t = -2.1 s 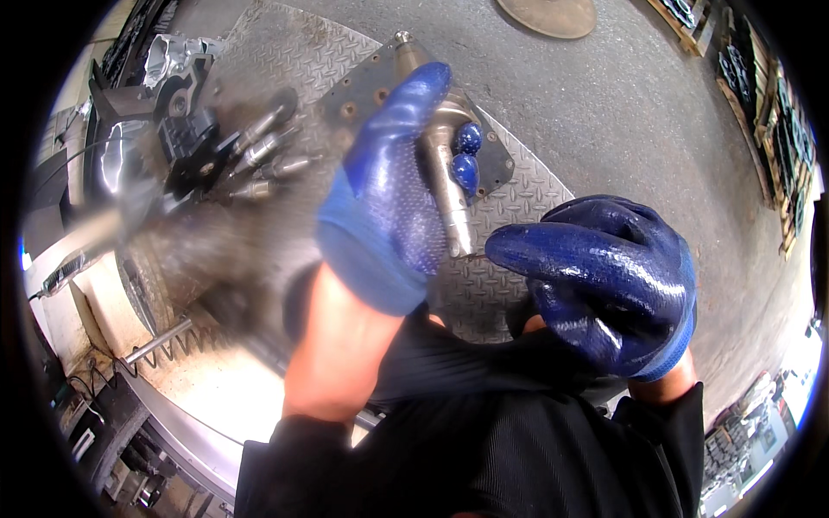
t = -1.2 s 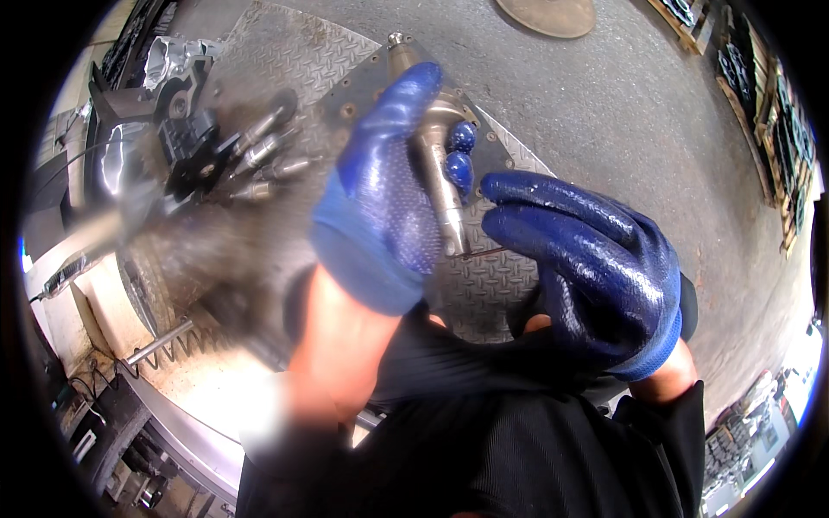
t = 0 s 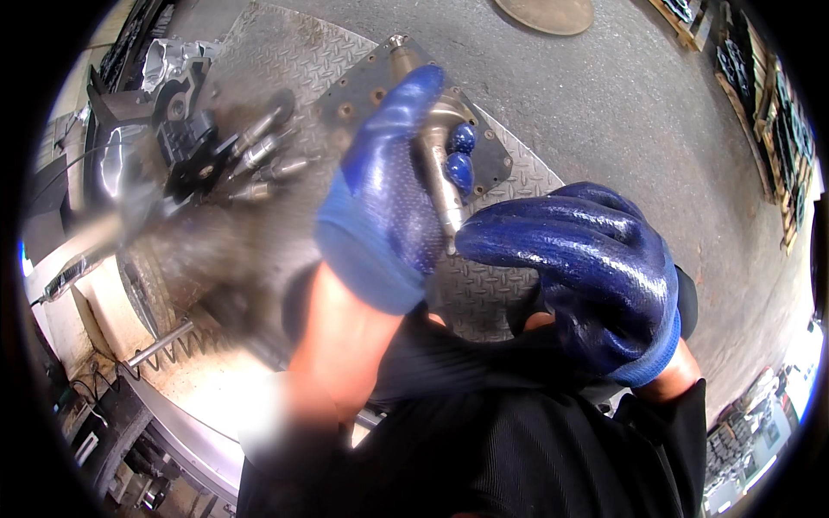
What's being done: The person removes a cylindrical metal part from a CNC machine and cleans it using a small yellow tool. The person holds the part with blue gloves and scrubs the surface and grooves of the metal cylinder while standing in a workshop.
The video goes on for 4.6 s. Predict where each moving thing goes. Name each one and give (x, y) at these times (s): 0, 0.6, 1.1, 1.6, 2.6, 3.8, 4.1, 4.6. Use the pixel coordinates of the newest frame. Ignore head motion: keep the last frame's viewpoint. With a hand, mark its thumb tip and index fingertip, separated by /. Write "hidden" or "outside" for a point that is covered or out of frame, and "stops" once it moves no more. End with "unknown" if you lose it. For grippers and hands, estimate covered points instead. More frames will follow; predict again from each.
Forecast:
cylindrical metal tool holder: (434, 140) (424, 142) (411, 130) (418, 129) (587, 297) (502, 256) stops
small yellow-handled key tool: hidden (474, 246) (542, 203) (521, 215) hidden (543, 220) (540, 223) (528, 224)
left hand: (371, 158)/(408, 105) (355, 170)/(393, 108) (374, 142)/(386, 93) (359, 134)/(387, 82) (578, 322)/(586, 212) (525, 239)/(530, 240) (522, 234)/(523, 232) (512, 226)/(512, 230)
right hand: (523, 311)/(494, 242) (573, 262)/(507, 230) (564, 237)/(534, 181) (544, 239)/(507, 175) (617, 446)/(618, 352) (550, 228)/(544, 215) (548, 229)/(543, 218) (534, 227)/(531, 222)

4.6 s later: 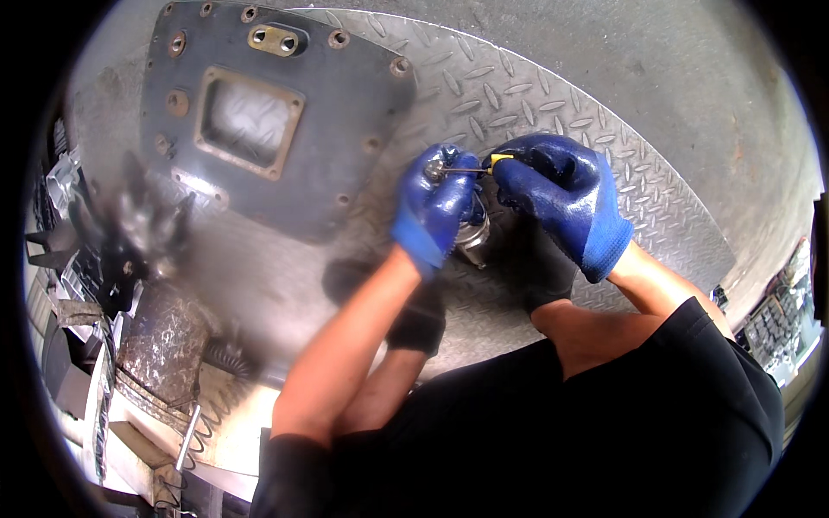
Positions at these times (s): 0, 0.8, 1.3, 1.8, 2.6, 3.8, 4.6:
left hand: (472, 165)/(473, 171) (469, 166)/(474, 170) (471, 170)/(473, 170) (469, 171)/(471, 171) (462, 183)/(475, 166) (467, 174)/(474, 164) (471, 174)/(474, 165)
right hand: (504, 172)/(497, 157) (497, 175)/(487, 160) (505, 163)/(489, 160) (500, 191)/(483, 169) (500, 190)/(472, 156) (501, 183)/(485, 153) (512, 168)/(496, 141)

